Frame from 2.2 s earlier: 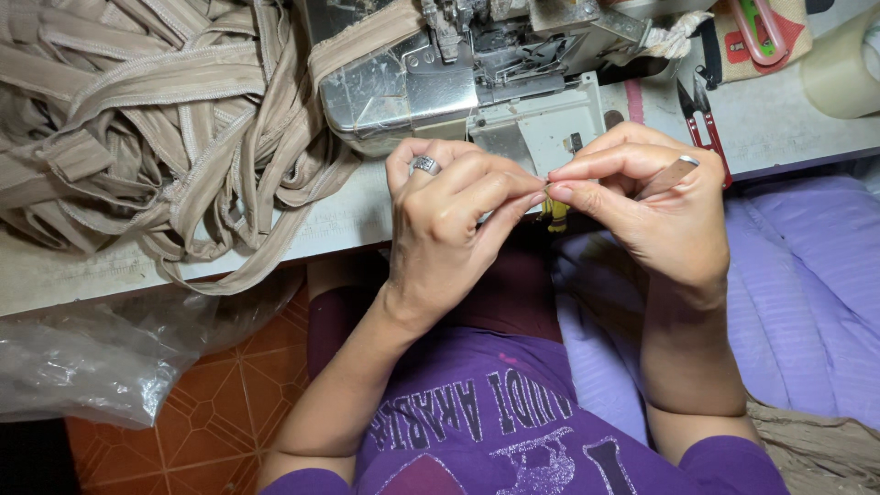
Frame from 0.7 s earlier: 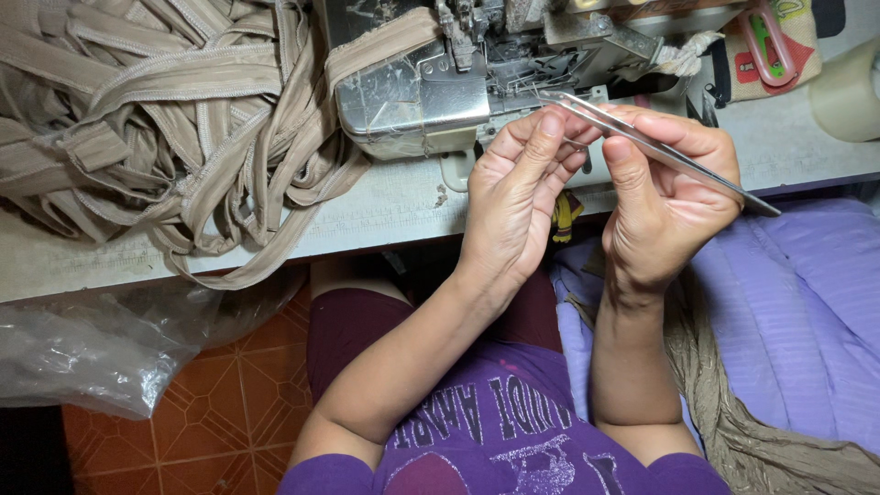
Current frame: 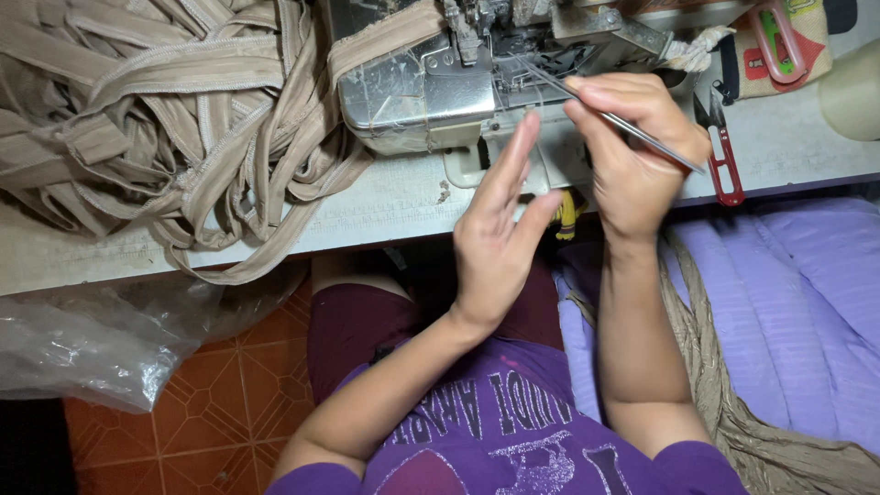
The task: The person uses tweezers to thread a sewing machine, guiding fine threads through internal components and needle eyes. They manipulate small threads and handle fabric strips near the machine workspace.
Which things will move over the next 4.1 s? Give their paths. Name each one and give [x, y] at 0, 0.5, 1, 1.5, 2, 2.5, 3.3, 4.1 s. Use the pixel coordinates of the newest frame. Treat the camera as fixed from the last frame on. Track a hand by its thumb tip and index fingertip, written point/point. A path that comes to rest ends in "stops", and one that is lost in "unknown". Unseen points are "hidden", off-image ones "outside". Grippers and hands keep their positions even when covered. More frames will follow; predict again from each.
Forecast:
metal tweezers: [619, 121] [587, 93] [583, 89] [579, 84] [580, 82] [584, 81] [589, 76] [631, 139]
left hand: [557, 195]/[524, 128] [391, 181]/[409, 179] [390, 178]/[410, 176] [388, 179]/[410, 176] [388, 180]/[411, 178] [388, 181]/[411, 178] [387, 181]/[412, 180] [454, 160]/[441, 135]
right hand: [566, 95]/[583, 96] [540, 65]/[552, 62] [538, 62]/[549, 58] [533, 56]/[544, 52] [537, 60]/[550, 54] [538, 56]/[550, 48] [551, 42]/[564, 47] [585, 121]/[603, 119]

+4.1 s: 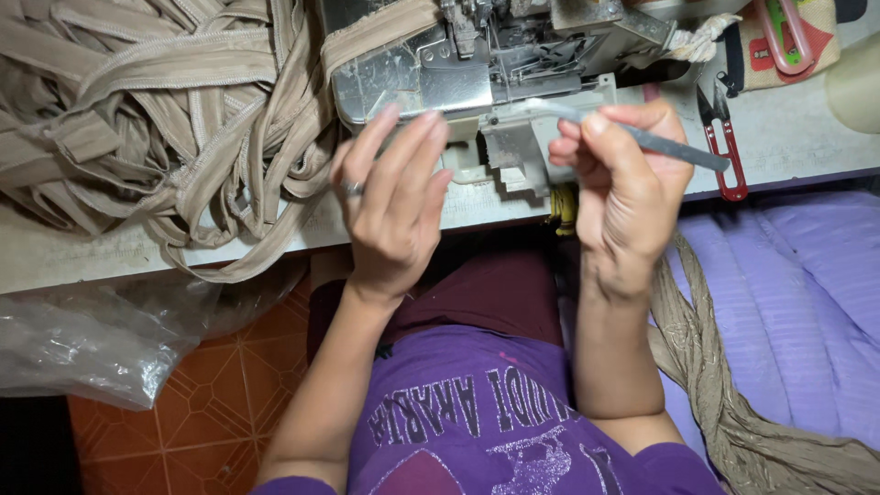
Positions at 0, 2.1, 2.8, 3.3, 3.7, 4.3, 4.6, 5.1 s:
metal tweezers: [635, 136] outside [657, 122] [652, 124] [611, 87] [592, 77] stops
fine white thread: hidden hidden [552, 105] [552, 108] [510, 76] [499, 68] stops
left hand: [455, 158]/[442, 133] [531, 129]/[547, 120] [544, 117]/[560, 114] [547, 117]/[563, 108] [532, 156]/[502, 93] [520, 148]/[497, 93] stops
right hand: [589, 117]/[607, 115] outside [613, 116]/[635, 99] [617, 113]/[632, 101] [570, 66]/[590, 70] [548, 55]/[567, 58] stops

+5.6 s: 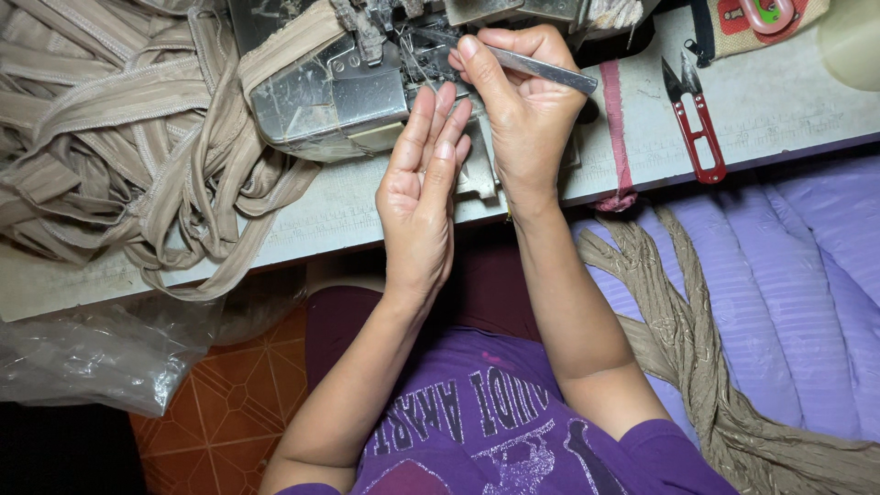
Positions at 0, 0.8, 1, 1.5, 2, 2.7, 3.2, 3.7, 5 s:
left hand: [449, 147]/[425, 91] [449, 144]/[426, 90] [449, 144]/[426, 90] [449, 145]/[426, 90] [449, 147]/[424, 91] [446, 146]/[424, 91] [445, 146]/[423, 93] [448, 149]/[425, 95] [421, 187]/[430, 145]

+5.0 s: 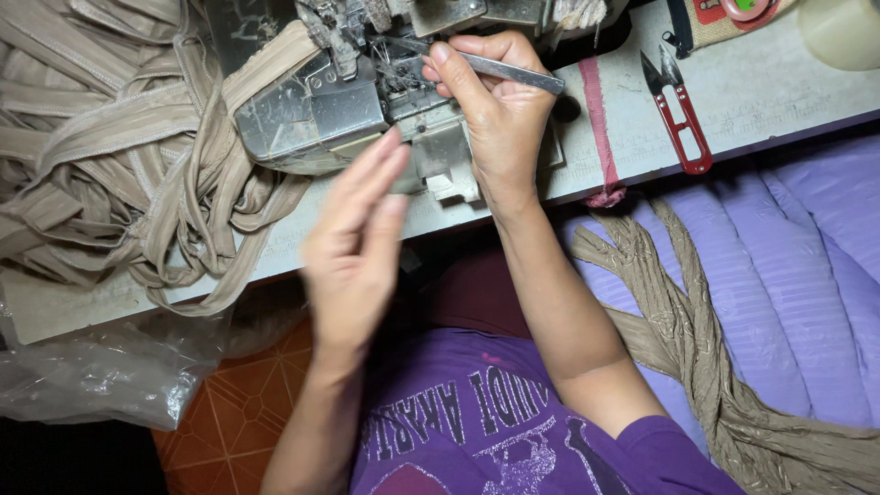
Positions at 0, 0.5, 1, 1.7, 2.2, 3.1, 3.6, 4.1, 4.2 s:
metal tweezers: [484, 65] [487, 68] [480, 65] [529, 80] [486, 71] [479, 68] [477, 69] [520, 100] [524, 102]
blue work lamp: hidden hidden hidden outside hidden hidden hidden [361, 30] [361, 30]
left hand: [401, 194]/[406, 153] outside outside/[65, 228] [126, 182]/[218, 7] unknown
right hand: [437, 49]/[458, 49] [439, 50]/[457, 53] [432, 49]/[450, 49] [438, 47]/[456, 50] [437, 53]/[456, 55] [432, 49]/[451, 55] [429, 47]/[447, 57] [489, 93]/[505, 84] [494, 100]/[512, 90]

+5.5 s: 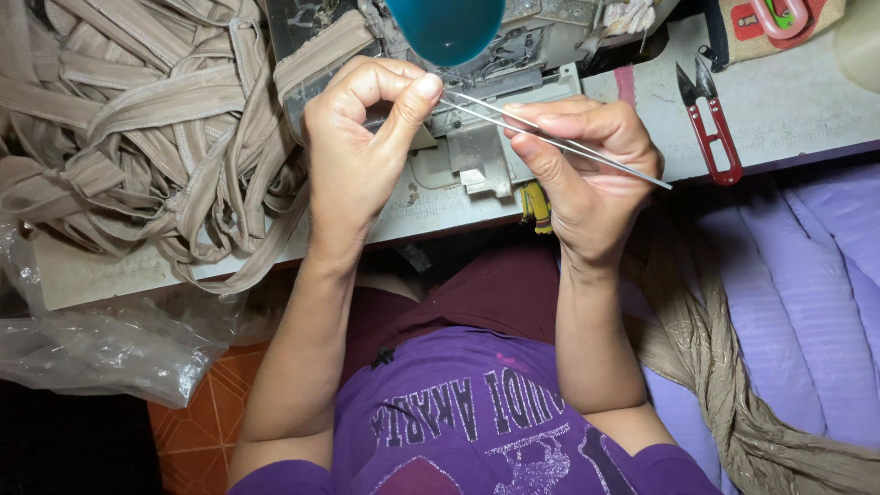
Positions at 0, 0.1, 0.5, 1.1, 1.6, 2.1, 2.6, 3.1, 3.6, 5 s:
metal tweezers: [557, 140] [556, 140] [554, 143] [523, 74] [521, 75] [520, 70] [516, 66] [521, 64] [523, 74] [514, 99]
fine white thread: [443, 96] [442, 96] [445, 100] [437, 68] [430, 45] hidden hidden hidden hidden hidden
left hand: [434, 79]/[426, 107] [434, 81]/[426, 105] [433, 83]/[425, 108] [334, 69]/[322, 41] [339, 72]/[318, 43] [340, 70]/[320, 48] [343, 65]/[327, 52] [345, 69]/[325, 50] [341, 69]/[324, 41] [335, 68]/[330, 43]
right hand: [516, 138]/[552, 130] [514, 136]/[550, 132] [511, 135]/[546, 136] [488, 58]/[509, 65] [484, 55]/[503, 67] [481, 52]/[503, 67] [479, 48]/[501, 61] [484, 46]/[505, 54] [484, 56]/[503, 63] [469, 82]/[481, 89]

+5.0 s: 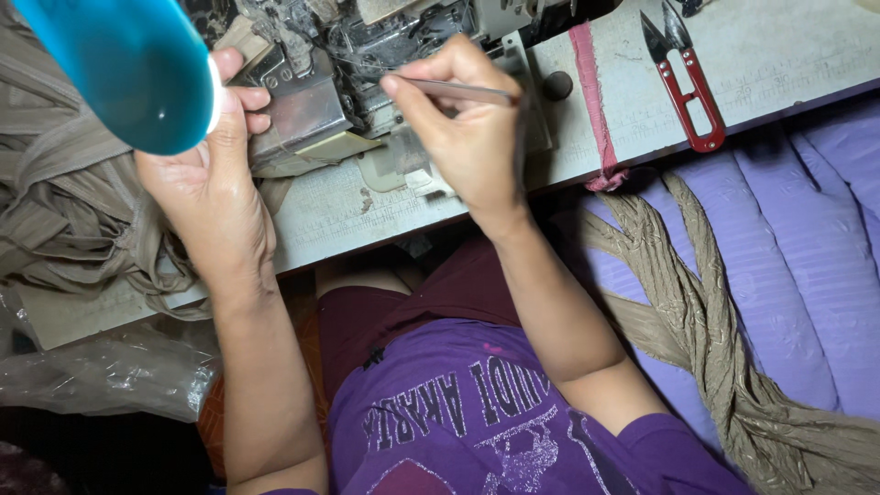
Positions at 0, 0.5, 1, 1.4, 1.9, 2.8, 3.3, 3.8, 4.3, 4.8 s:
metal tweezers: [443, 89] [537, 110] [527, 124] [541, 122] [441, 184] [496, 88] [448, 70] [442, 68] [439, 66] [437, 62]
fine white thread: hidden [393, 83] [381, 136] [376, 106] [309, 110] hidden hidden hidden hidden hidden
left hand: [230, 87]/[218, 60] [332, 99]/[339, 81] [357, 84]/[346, 65] [345, 90]/[316, 137] [280, 86]/[290, 113] [159, 98]/[142, 67] [262, 116]/[190, 72] [258, 114]/[185, 65] [257, 109]/[193, 60] [256, 106]/[199, 58]
right hand: [388, 77]/[403, 84] [484, 107]/[518, 104] [473, 126]/[507, 123] [500, 124]/[545, 102] [395, 178]/[438, 172] [456, 62]/[482, 72] [398, 50]/[427, 60] [398, 47]/[424, 59] [393, 46]/[422, 56] [394, 41]/[419, 53]

